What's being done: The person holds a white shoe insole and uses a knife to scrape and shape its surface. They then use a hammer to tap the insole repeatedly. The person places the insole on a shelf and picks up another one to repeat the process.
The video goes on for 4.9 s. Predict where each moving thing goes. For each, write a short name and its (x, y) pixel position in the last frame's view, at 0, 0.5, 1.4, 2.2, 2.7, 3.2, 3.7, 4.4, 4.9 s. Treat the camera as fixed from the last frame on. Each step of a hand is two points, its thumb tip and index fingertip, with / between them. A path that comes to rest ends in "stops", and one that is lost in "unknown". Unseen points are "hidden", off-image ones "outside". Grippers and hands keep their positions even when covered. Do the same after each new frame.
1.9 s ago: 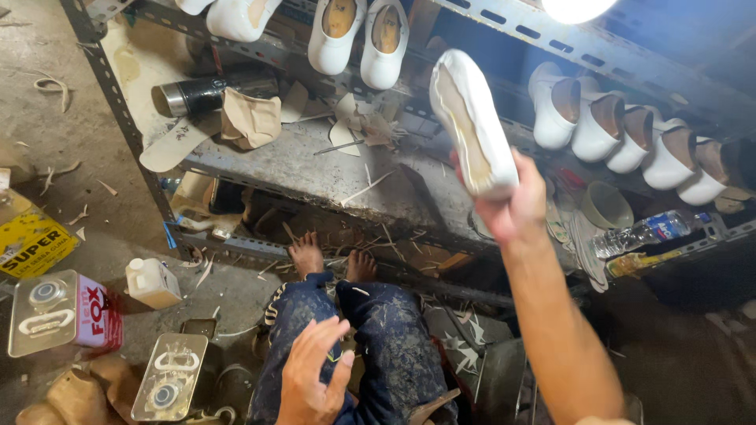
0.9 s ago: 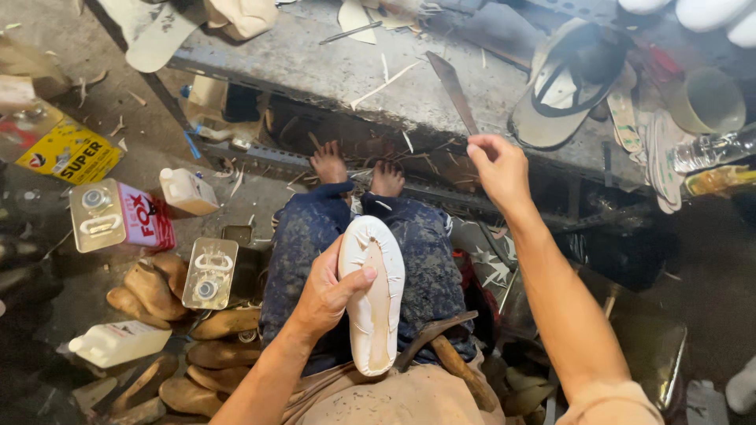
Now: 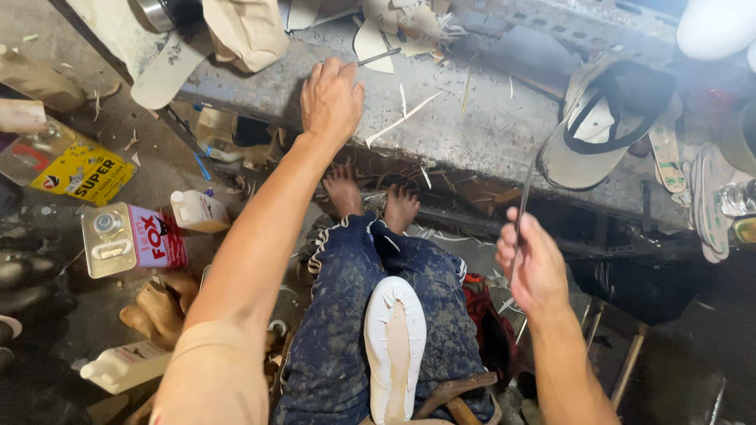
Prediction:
white shoe on a wooden last: (395, 351) (395, 351) (395, 351) (395, 351) (395, 351) (395, 351) (395, 351) (395, 351) (403, 367)
flat steel knife: (522, 213) (525, 290) (476, 415) (489, 390) (480, 412) outside (540, 335) (511, 328) (459, 365)
thin metal sharpening rod: (369, 60) (364, 78) (405, 397) (440, 421) (439, 414) (439, 404) (365, 107) (353, 93) hidden
left hand: (364, 89)/(356, 73) (343, 111)/(349, 109) outside outside outside outside/(389, 421) (353, 125)/(352, 131) (400, 290)/(396, 252) (414, 343)/(408, 302)
right hand: (525, 224)/(509, 219) (524, 296)/(514, 281) (465, 415)/(474, 402) outside outside outside (526, 353)/(522, 370) (509, 342)/(497, 340) (461, 385)/(456, 398)

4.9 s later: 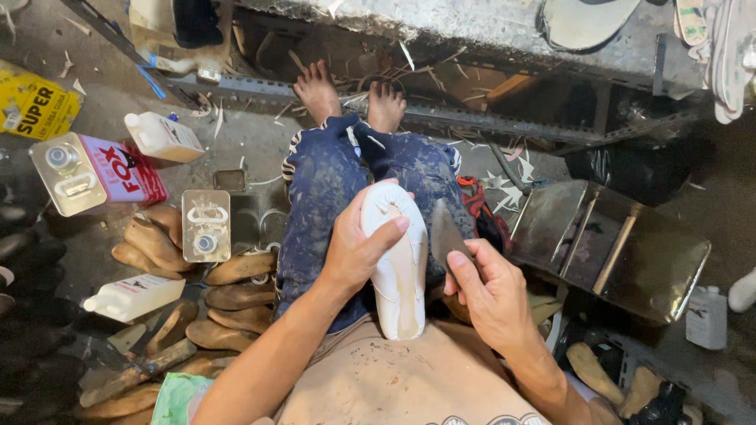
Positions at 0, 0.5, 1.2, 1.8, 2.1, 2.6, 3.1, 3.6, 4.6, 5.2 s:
white shoe on a wooden last: (396, 260) (397, 257) (401, 249) (402, 249) (406, 255) (409, 256) (408, 257) (408, 259) (367, 243) (375, 246)
flat steel knife: (450, 242) (427, 221) (418, 178) (418, 179) (405, 163) (388, 170) (380, 172) (372, 182) (316, 285) (250, 270)
left hand: (402, 228)/(394, 190) (345, 207)/(398, 192) (352, 210)/(399, 193) (351, 210)/(404, 196) (354, 214)/(405, 201) (353, 220)/(412, 209) (340, 220)/(413, 219) (341, 223)/(413, 204) (268, 241)/(329, 206) (275, 246)/(334, 209)
right hand: (454, 265)/(450, 279) (440, 262)/(440, 277) (437, 241)/(446, 251) (443, 244)/(452, 241) (440, 229)/(458, 230) (442, 218)/(452, 217) (441, 214)/(451, 207) (434, 219)/(447, 207) (397, 306)/(387, 264) (364, 299)/(346, 265)

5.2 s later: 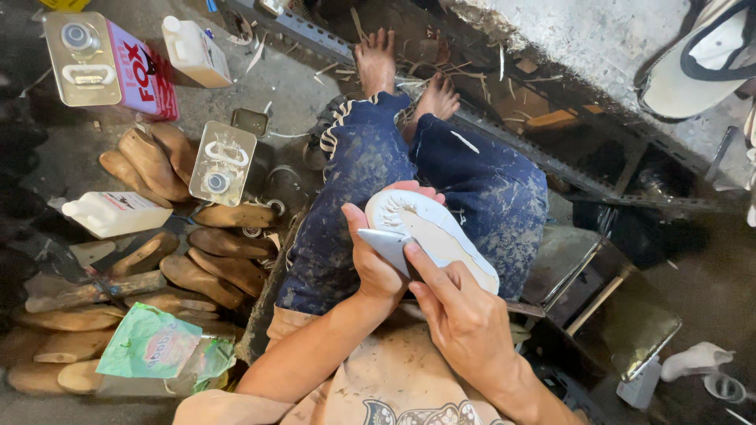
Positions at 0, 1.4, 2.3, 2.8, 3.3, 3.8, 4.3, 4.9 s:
white shoe on a wooden last: (432, 240) (430, 251) (434, 255) (431, 250) (424, 248) stops
flat steel knife: (393, 250) (574, 264) (539, 197) outside (620, 34) stops
cobbler's hammer with wooden handle: (497, 305) (497, 305) (497, 305) (497, 305) (476, 299) (655, 333) (613, 297) (595, 286)
left hand: (345, 213)/(414, 192) (345, 211)/(418, 197) (440, 302)/(426, 255) (438, 293)/(427, 249) (454, 275)/(473, 204) (460, 274)/(466, 217) (461, 268)/(455, 223) (457, 272)/(454, 222)
right hand: (422, 293)/(418, 255) (543, 281)/(525, 284) (548, 216)/(534, 208) outside (458, 326)/(484, 329) (587, 320)/(570, 301) (558, 282)/(558, 274) (543, 280)/(546, 284)

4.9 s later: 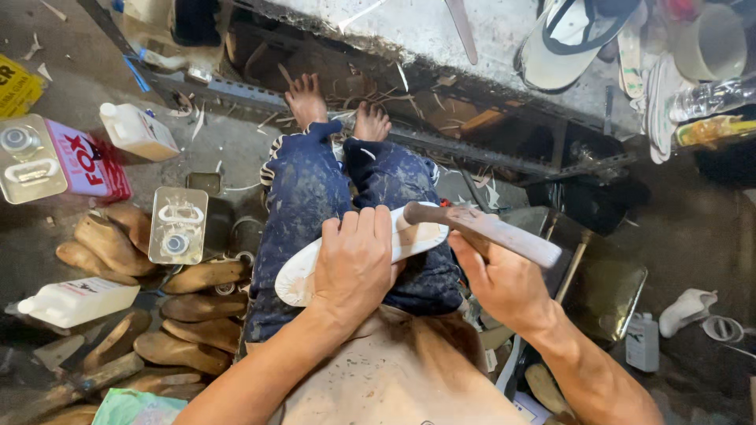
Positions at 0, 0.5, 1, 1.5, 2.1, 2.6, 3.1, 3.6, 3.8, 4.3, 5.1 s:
white shoe on a wooden last: (360, 253) (360, 261) (362, 250) (363, 255) (362, 245) (364, 247) (363, 237) (364, 236) (362, 237) (387, 265) (388, 259)
cobbler's hammer with wooden handle: (478, 229) (477, 244) (528, 249) (562, 256) (585, 274) (549, 273) (525, 202) (495, 265) (514, 277) (515, 253) (489, 230)
left hand: (399, 265)/(379, 219) (401, 267)/(381, 219) (402, 268)/(384, 234) (405, 264)/(385, 229) (407, 268)/(383, 231) (409, 264)/(384, 232) (405, 264)/(381, 218) (412, 258)/(382, 215) (404, 282)/(391, 226) (400, 252)/(370, 194) (417, 236)/(412, 202)
right hand: (454, 243)/(462, 248) (460, 246)/(473, 260) (484, 264)/(484, 244) (507, 265)/(500, 264) (530, 281)/(508, 290) (516, 281)/(504, 282) (505, 227)/(495, 251) (480, 265)/(475, 275) (491, 275)/(481, 285) (500, 267)/(496, 259) (435, 228)/(444, 225)

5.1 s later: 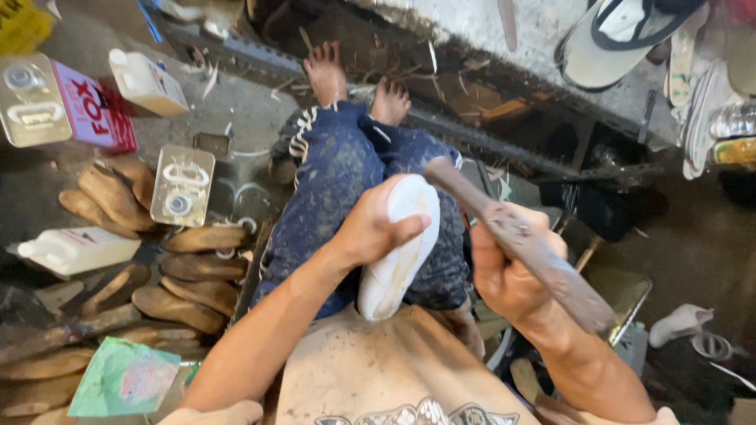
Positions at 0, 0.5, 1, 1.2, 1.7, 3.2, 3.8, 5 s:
white shoe on a wooden last: (398, 248) (404, 246) (398, 241) (394, 245) (394, 240) (408, 259) (403, 261) (341, 262)
cobbler's hammer with wooden handle: (514, 236) (549, 222) (574, 259) (535, 268) (535, 265) (560, 266) (533, 259) (450, 296)
left hand: (431, 229)/(430, 192) (437, 242)/(441, 186) (472, 254)/(449, 235) (465, 257)/(444, 242) (467, 253)/(443, 241) (433, 292)/(433, 254) (423, 292)/(419, 258) (296, 229)/(349, 183)
right hand: (455, 225)/(464, 222) (518, 237)/(502, 242) (549, 277)/(547, 253) (520, 282)/(514, 273) (506, 270)/(509, 258) (524, 289)/(514, 277) (492, 284)/(480, 259) (453, 317)/(473, 327)

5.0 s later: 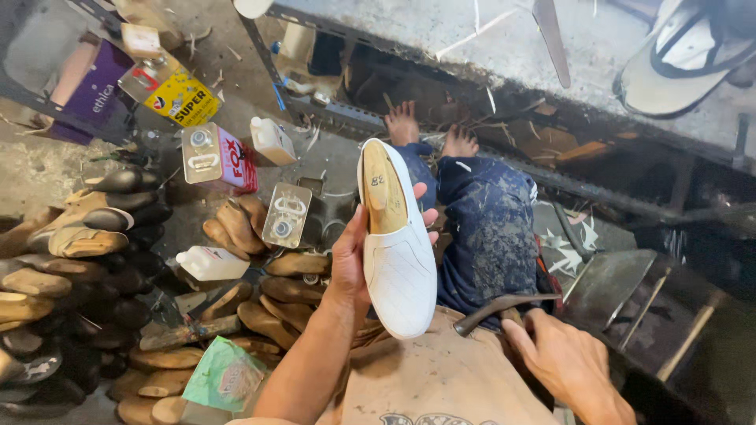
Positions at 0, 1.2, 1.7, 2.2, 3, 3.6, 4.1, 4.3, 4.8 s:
white shoe on a wooden last: (396, 240) (406, 220) (567, 176) outside outside stops
white shoe on a wooden last: hidden outside outside outside outside (430, 215) (420, 242) (429, 253) (434, 238)
flat steel knife: (550, 39) (550, 39) (550, 39) (550, 39) (550, 39) (550, 39) (550, 39) (546, 19) (560, 35)
cobbler's hammer with wooden handle: (506, 309) (525, 299) hidden hidden hidden hidden hidden hidden hidden
left hand: (364, 214)/(407, 188) (403, 220)/(402, 184) (412, 251)/(409, 209) (417, 171)/(422, 153) unknown
right hand: (508, 330)/(532, 346) (431, 286)/(418, 251) (604, 205)/(579, 167) outside outside (462, 220)/(440, 218) (549, 82)/(554, 72) (547, 44)/(564, 42) (553, 48)/(560, 40)

